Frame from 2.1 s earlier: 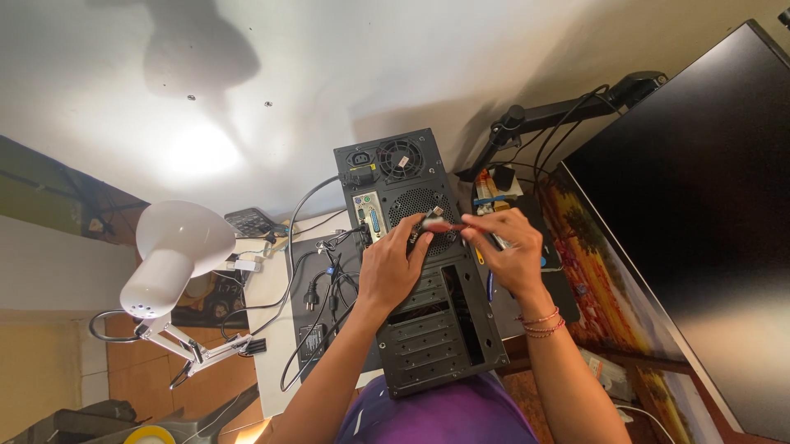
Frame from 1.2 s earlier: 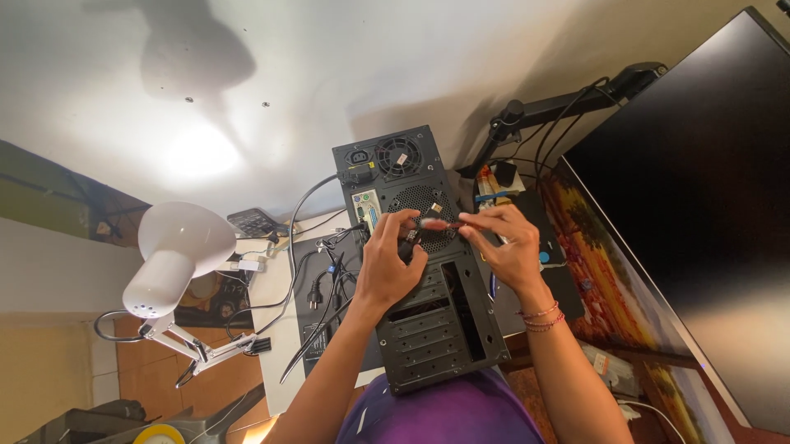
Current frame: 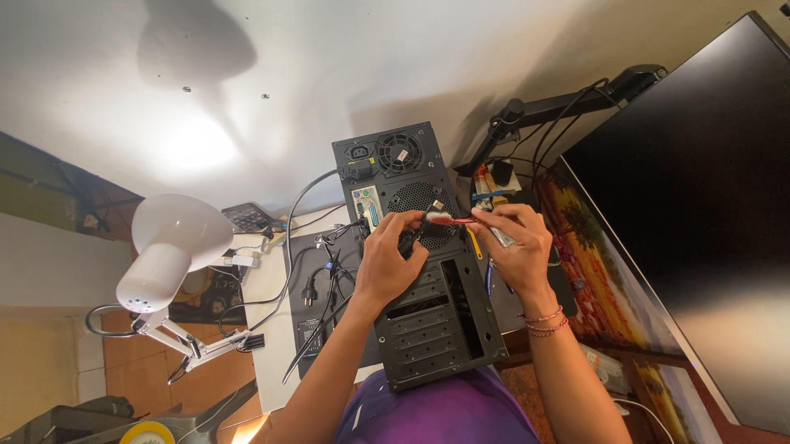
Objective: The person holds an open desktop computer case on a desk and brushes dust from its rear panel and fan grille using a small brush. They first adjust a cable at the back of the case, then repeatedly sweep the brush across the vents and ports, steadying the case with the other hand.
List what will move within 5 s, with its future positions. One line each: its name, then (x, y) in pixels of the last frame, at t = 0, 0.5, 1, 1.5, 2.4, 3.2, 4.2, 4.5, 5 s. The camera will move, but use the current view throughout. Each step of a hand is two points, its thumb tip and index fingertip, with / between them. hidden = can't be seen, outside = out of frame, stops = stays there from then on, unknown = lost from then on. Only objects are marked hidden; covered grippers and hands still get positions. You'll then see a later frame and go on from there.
left hand: (419, 244)/(419, 215) (420, 244)/(420, 216) (419, 243)/(421, 214) (421, 244)/(423, 215) (426, 231)/(427, 216) (428, 224)/(427, 217) stops

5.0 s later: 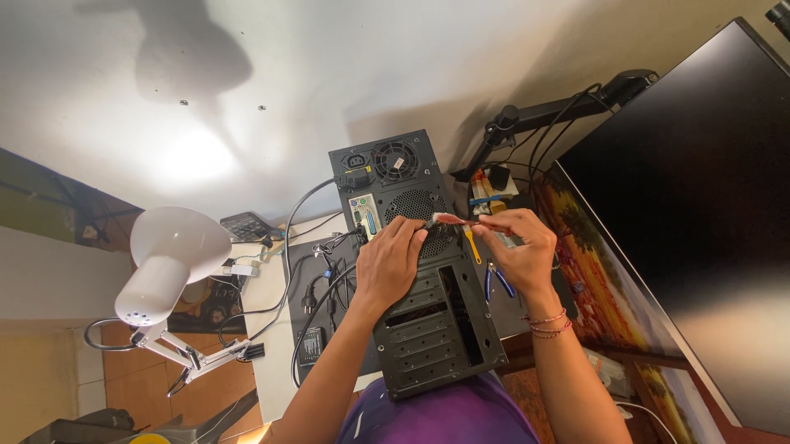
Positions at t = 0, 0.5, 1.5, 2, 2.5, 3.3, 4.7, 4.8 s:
right hand: (474, 230)/(480, 217) (472, 235)/(479, 222) (474, 226)/(482, 214) (474, 228)/(484, 214) (470, 233)/(476, 218) (482, 221)/(486, 212) (488, 221)/(477, 205) (489, 223)/(477, 208)

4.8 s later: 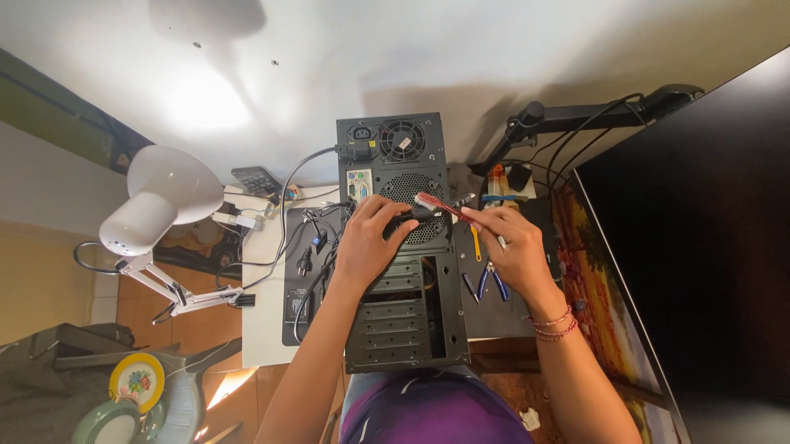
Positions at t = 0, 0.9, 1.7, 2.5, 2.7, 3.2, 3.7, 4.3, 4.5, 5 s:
right hand: (474, 226)/(465, 209) (466, 232)/(461, 215) (458, 221)/(470, 213) (462, 219)/(470, 211) (468, 220)/(476, 211) (466, 223)/(475, 211) (465, 226)/(473, 215) (458, 222)/(464, 212) (461, 219)/(467, 209) (465, 218)/(472, 209)

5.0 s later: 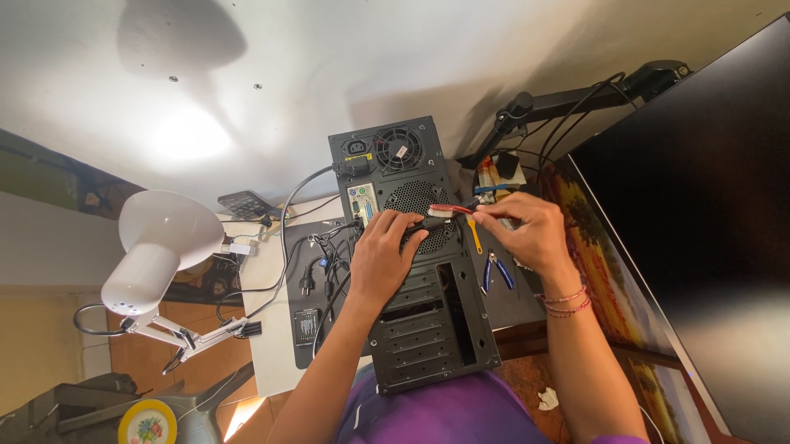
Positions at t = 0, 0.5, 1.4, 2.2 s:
red and white toothbrush: (467, 211) (470, 218) (460, 226) (458, 221)

